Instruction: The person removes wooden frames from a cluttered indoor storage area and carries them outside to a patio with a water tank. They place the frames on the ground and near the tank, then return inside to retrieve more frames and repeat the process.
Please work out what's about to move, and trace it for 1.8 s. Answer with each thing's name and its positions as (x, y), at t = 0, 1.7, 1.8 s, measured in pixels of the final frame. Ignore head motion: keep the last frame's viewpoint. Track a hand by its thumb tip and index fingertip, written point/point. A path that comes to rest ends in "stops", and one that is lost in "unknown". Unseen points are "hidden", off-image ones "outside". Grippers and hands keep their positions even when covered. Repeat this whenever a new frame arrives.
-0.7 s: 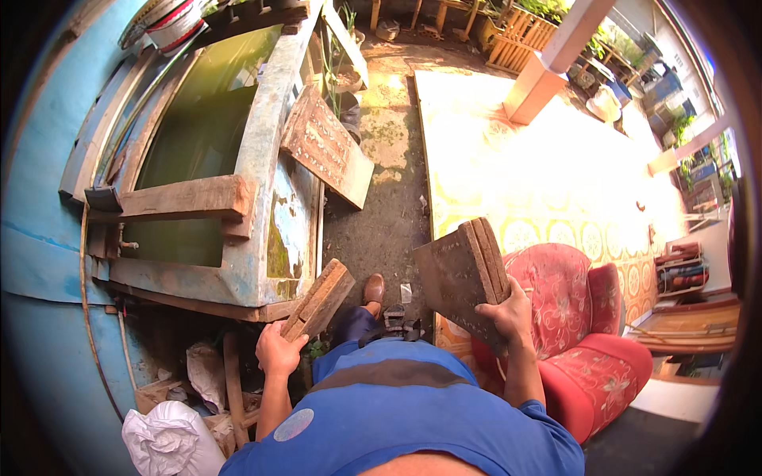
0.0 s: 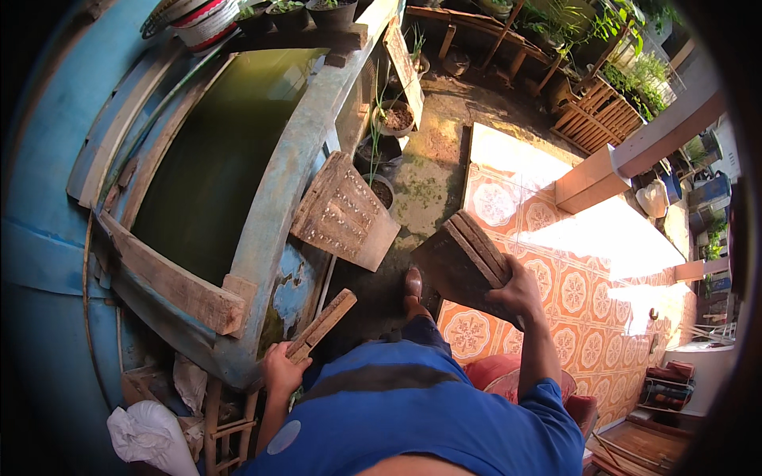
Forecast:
bundle of wooden frames: (464, 264) (405, 138) (404, 138)
thin bundle of wooden frames: (319, 328) (382, 275) (384, 275)
left hand: (310, 362)/(294, 349) (403, 310)/(384, 318) (405, 311)/(385, 319)
right hand: (490, 294)/(501, 259) (399, 124)/(395, 127) (397, 125)/(393, 127)

